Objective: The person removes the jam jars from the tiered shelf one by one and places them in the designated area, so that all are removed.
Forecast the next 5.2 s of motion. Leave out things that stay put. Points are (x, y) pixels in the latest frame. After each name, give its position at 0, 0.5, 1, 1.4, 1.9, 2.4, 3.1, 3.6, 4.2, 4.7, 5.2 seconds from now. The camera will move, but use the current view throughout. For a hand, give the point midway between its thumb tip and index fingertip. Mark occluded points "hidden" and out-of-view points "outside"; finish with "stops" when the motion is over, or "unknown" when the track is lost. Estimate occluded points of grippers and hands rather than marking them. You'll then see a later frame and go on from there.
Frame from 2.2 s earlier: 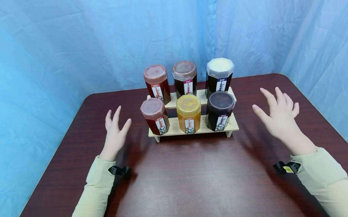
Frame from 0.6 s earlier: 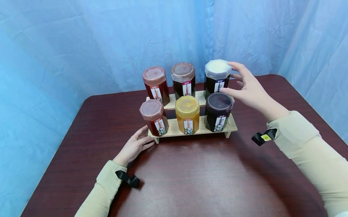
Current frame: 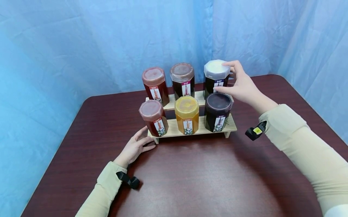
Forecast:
dark jam jar with white lid: (216, 79) (216, 79) (217, 79) (217, 79) (217, 79) (222, 78) (242, 82) (258, 89) (269, 98) (277, 103) (283, 105)
right hand: (221, 77) (221, 77) (221, 76) (219, 76) (220, 76) (227, 74) (250, 79) (266, 86) (277, 94) (282, 97) (289, 97)

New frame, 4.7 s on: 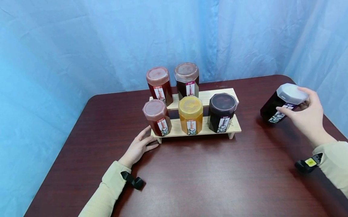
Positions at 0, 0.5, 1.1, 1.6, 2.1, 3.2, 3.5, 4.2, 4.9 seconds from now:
dark jam jar with white lid: (283, 104) (289, 105) (292, 103) (294, 101) (299, 99) (301, 98) (302, 97) stops
right hand: (288, 98) (295, 98) (296, 98) (299, 95) (305, 92) (309, 92) (314, 90) (316, 91) (289, 98)

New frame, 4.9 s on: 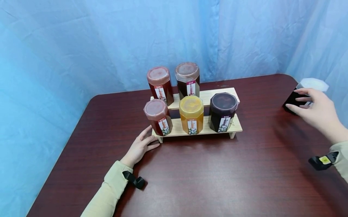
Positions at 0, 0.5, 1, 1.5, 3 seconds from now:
right hand: (290, 98) (274, 94) (256, 92) (235, 89) (192, 77)

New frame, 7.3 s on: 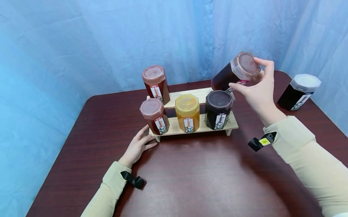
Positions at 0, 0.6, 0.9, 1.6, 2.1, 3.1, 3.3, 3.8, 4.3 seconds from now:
dark jam jar with brownish lid and magenta label: (236, 72) (247, 77) (254, 81) (258, 93) (263, 99) (267, 98) (267, 98) (269, 97) (271, 95)
right hand: (243, 71) (255, 76) (262, 79) (266, 89) (269, 92) (272, 93) (271, 94) (274, 93) (277, 90)

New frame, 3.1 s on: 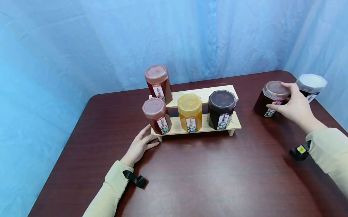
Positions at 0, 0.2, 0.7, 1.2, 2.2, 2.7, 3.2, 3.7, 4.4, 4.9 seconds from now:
dark jam jar with brownish lid and magenta label: (271, 99) (272, 99) (274, 98) (276, 96) (278, 96) stops
right hand: (276, 93) (275, 94) (278, 93) (281, 90) (283, 88) (287, 89) (277, 92) (262, 91) (248, 90) (227, 86)

